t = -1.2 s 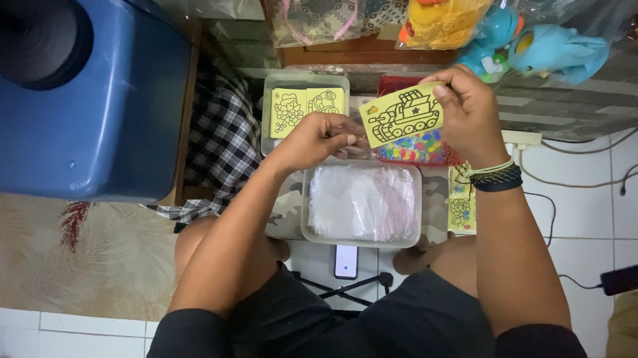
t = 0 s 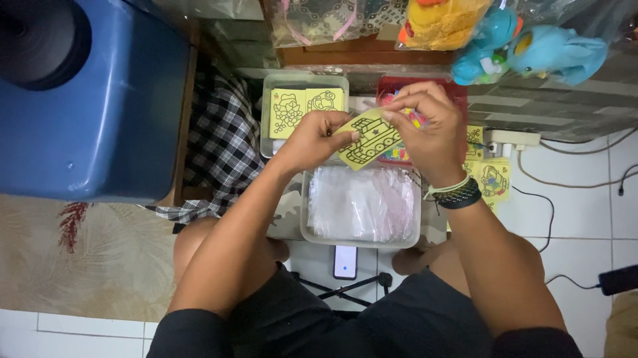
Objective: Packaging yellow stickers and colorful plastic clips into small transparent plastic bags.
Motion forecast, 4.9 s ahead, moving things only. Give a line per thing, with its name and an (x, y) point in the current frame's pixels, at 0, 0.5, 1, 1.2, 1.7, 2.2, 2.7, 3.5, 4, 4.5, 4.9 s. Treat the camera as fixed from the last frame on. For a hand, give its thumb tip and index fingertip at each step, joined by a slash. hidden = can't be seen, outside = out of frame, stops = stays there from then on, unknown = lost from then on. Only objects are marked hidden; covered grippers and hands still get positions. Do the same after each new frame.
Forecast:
yellow sticker card with tank drawing: (368, 138) (352, 135) (344, 146) (355, 140) (335, 108) (328, 105) (328, 103) (363, 127) (364, 126) (361, 121) (340, 99)
small transparent plastic bag: (365, 129) (356, 115) (356, 125) (364, 118) (348, 80) (341, 74) (339, 71) (385, 105) (379, 106) (378, 96) (348, 74)
small bunch of colorful plastic clips: hidden hidden hidden hidden hidden hidden (411, 106) (429, 94) (378, 122) (361, 121) (333, 120)
left hand: (354, 139)/(359, 134) (351, 119)/(355, 110) (346, 121)/(356, 108) (357, 129)/(362, 105) (322, 113)/(328, 99) (314, 111)/(321, 96) (313, 109)/(322, 92) (349, 132)/(356, 118) (352, 134)/(360, 116) (350, 128)/(358, 109) (326, 99)/(330, 93)
right hand: (382, 114)/(388, 110) (373, 135)/(377, 117) (366, 142)/(368, 127) (375, 122)/(377, 118) (429, 100)/(425, 97) (412, 132)/(410, 134) (421, 113)/(415, 104) (417, 101)/(426, 91) (404, 111)/(412, 89) (398, 99)/(398, 97) (382, 114)/(379, 109)

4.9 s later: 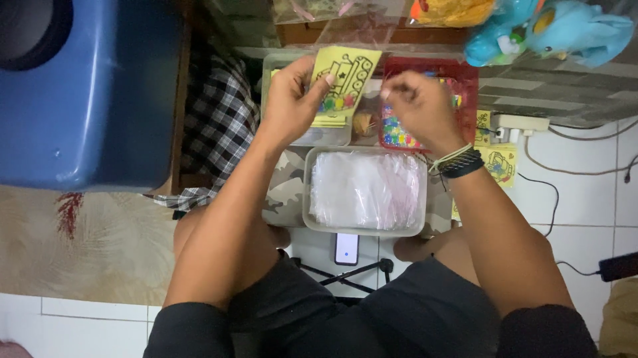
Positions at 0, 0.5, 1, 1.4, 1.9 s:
small bunch of colorful plastic clips: (337, 102) (327, 102) stops
left hand: (329, 79)/(334, 74) (321, 79)/(326, 66) (317, 79)/(323, 65) (319, 80)/(323, 64) (321, 76)/(327, 58)
right hand: (388, 97)/(385, 91) (369, 137)/(360, 125) (372, 135)/(362, 128) (373, 130)/(365, 127) (376, 111)/(377, 108)

